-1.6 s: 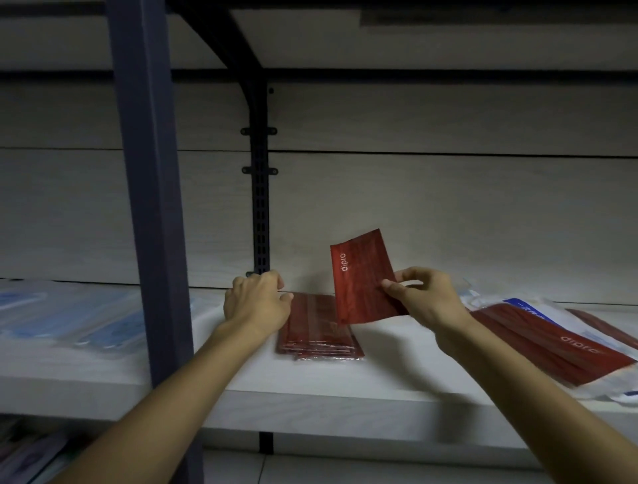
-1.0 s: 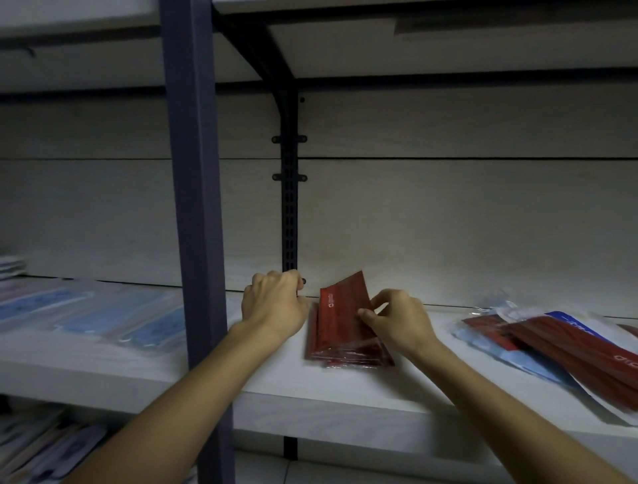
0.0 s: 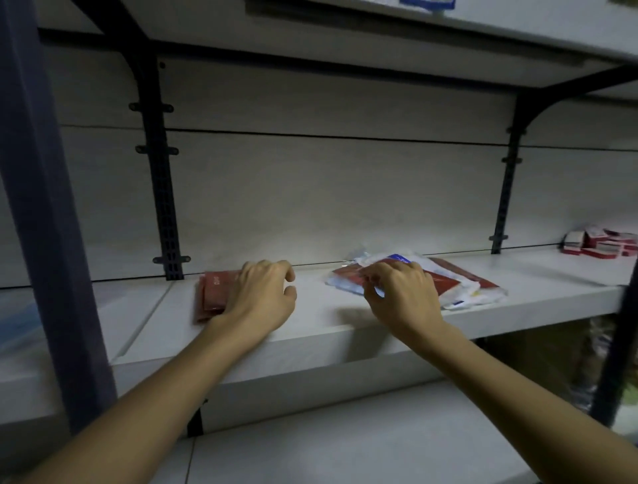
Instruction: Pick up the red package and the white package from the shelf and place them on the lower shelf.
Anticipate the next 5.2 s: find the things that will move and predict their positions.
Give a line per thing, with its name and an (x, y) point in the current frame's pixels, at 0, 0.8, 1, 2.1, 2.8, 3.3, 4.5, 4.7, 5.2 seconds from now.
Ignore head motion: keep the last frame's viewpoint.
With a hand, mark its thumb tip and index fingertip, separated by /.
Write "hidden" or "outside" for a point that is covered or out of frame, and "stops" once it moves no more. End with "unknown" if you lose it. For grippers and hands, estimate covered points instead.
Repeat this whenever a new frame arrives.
red dipro mask packet: (424, 276) (424, 276) (424, 276) (400, 280) (404, 282) (414, 267) (375, 299) (326, 291) (245, 276)
white and blue medical mask package: (439, 274) (439, 274) (439, 274) (439, 274) (428, 278) (445, 255) (406, 270) (374, 264) (322, 263)
left hand: (290, 281)/(292, 272) (424, 292)/(419, 289) (416, 282)/(406, 286) (373, 284)/(373, 284) (379, 279)/(366, 285) (380, 264)/(375, 271) (299, 290)/(288, 302) (257, 280)/(251, 292) (218, 266)/(209, 272)
right hand: (369, 285)/(376, 289) (509, 281)/(506, 285) (495, 275)/(492, 281) (437, 270)/(442, 278) (438, 266)/(438, 267) (456, 248)/(460, 246) (421, 257)/(422, 256) (392, 251)/(397, 247) (345, 250)/(353, 248)

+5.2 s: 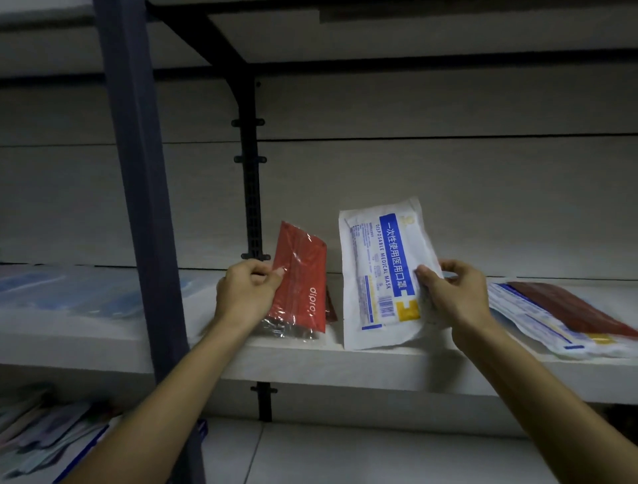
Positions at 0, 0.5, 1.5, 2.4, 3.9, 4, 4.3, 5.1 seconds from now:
white and blue medical mask package: (389, 274) (387, 271) (390, 271) (350, 293) outside outside outside outside
left hand: (283, 267)/(276, 272) (282, 262)/(275, 268) (291, 278)/(279, 277) (254, 347)/(243, 348) outside outside outside outside
right hand: (418, 263)/(429, 261) (411, 256)/(419, 256) (417, 256)/(427, 255) (408, 287)/(413, 282) outside outside outside outside

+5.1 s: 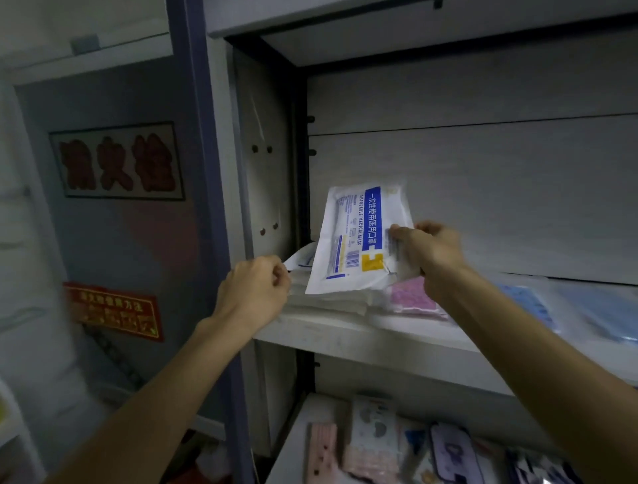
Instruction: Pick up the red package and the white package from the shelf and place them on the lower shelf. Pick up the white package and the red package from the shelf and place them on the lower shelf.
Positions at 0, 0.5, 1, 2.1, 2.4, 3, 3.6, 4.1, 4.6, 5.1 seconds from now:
white and blue medical mask package: (360, 239) (338, 237) (334, 250) (343, 246) stops
left hand: (283, 270)/(287, 275) (283, 233)/(289, 238) (296, 232)/(300, 237) (309, 230)/(311, 234) (346, 251)/(351, 256) (596, 327)/(589, 332) unknown
right hand: (391, 227)/(401, 229) (360, 220)/(369, 225) (348, 232)/(358, 241) (376, 233)/(394, 230) (402, 250)/(424, 235) outside unknown

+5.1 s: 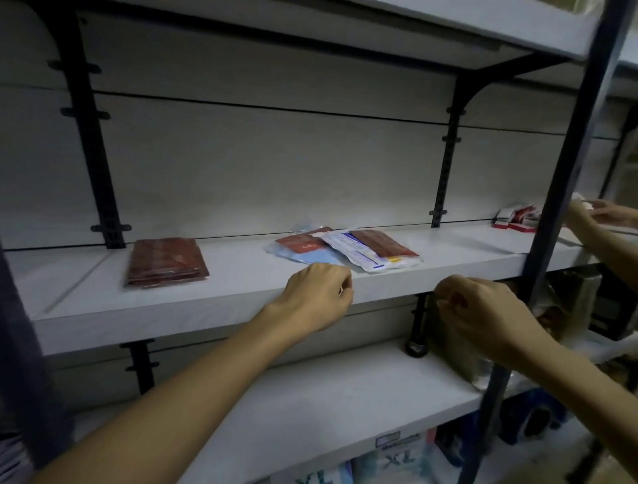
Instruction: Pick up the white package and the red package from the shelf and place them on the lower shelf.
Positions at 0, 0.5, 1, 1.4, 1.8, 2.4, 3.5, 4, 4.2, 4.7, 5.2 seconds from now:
white and blue medical mask package: (364, 250) (364, 250) (364, 250) (364, 250) (357, 255) (359, 248) (316, 293) (25, 415) outside hidden hidden
red dipro mask packet: (383, 242) (383, 242) (382, 244) (391, 242) (392, 240) (395, 236) (337, 253) (166, 300) (43, 349) outside outside
left hand: (347, 283)/(346, 289) (344, 245)/(343, 250) (349, 246)/(346, 248) (345, 248)/(341, 242) (353, 248)/(341, 257) (346, 239)/(341, 242) (289, 298)/(273, 305) outside outside unknown
right hand: (442, 306)/(434, 291) (417, 250)/(416, 245) (390, 238)/(399, 251) (401, 236)/(402, 238) (402, 235)/(404, 236) (404, 230)/(407, 230) (353, 243)/(354, 239) (199, 278)/(208, 278) (88, 318)/(97, 316) outside outside

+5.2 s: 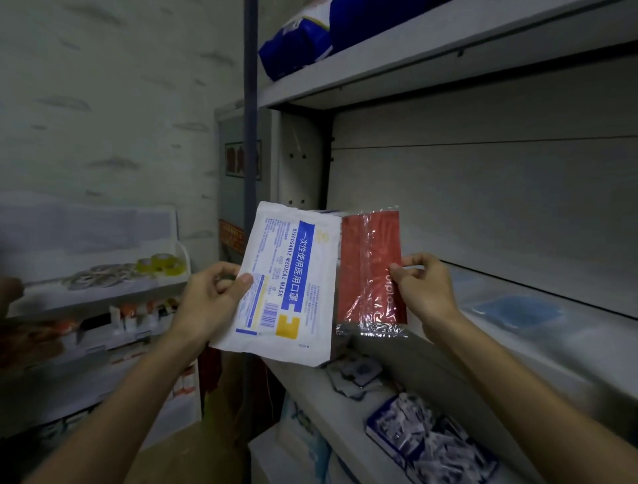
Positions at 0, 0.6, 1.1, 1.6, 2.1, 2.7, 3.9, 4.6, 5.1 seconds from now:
white and blue medical mask package: (285, 283) (247, 244) (253, 223) (288, 197) (302, 202) (304, 207) (276, 199) hidden hidden
red dipro mask packet: (371, 271) (326, 243) (327, 235) (344, 212) (352, 216) (345, 213) (319, 236) (475, 417) outside
left hand: (251, 272)/(248, 275) (226, 236)/(225, 237) (240, 216)/(240, 216) (278, 189)/(278, 191) (299, 194)/(297, 196) (304, 200)/(303, 205) (301, 210)/(304, 211) (400, 310)/(413, 313) (637, 431)/outside
right hand: (392, 263)/(397, 265) (334, 234)/(337, 236) (333, 228)/(338, 231) (352, 208)/(352, 210) (360, 213)/(361, 214) (352, 210)/(356, 212) (332, 236)/(333, 239) (533, 453)/(553, 482) unknown

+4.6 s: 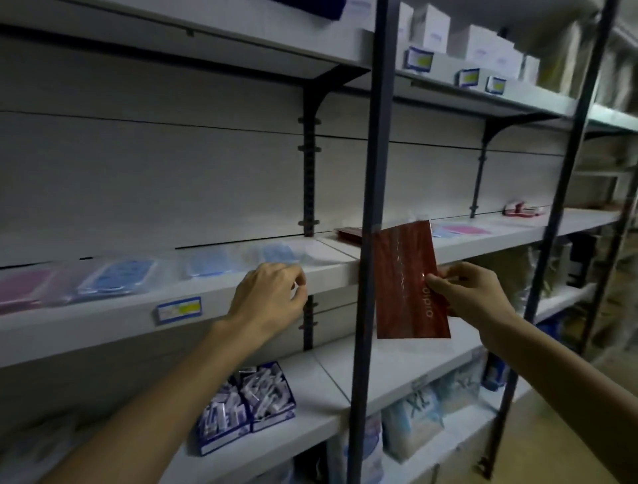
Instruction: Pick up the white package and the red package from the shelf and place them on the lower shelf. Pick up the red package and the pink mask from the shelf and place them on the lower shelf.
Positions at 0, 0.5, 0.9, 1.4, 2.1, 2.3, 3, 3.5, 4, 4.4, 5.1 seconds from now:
red dipro mask packet: (410, 281) (456, 259) (470, 241) (460, 226) (384, 222) (372, 229) (369, 236) stops
left hand: (305, 277)/(305, 275) (391, 261)/(388, 263) (424, 245)/(420, 244) (421, 240)/(417, 240) (381, 221)/(377, 222) (374, 220)/(370, 222) (406, 215)/(402, 217) (433, 218)/(430, 219) (446, 224)/(445, 227) (441, 228)/(442, 230) (439, 223)/(434, 230)
right hand: (426, 276)/(431, 280) (468, 255)/(471, 261) (477, 235)/(482, 238) (463, 222)/(470, 224) (388, 217)/(397, 218) (377, 222)/(383, 224) (419, 216)/(417, 217) (461, 217)/(461, 219) (462, 224)/(462, 229) (465, 224)/(468, 221) (470, 219)/(470, 215)

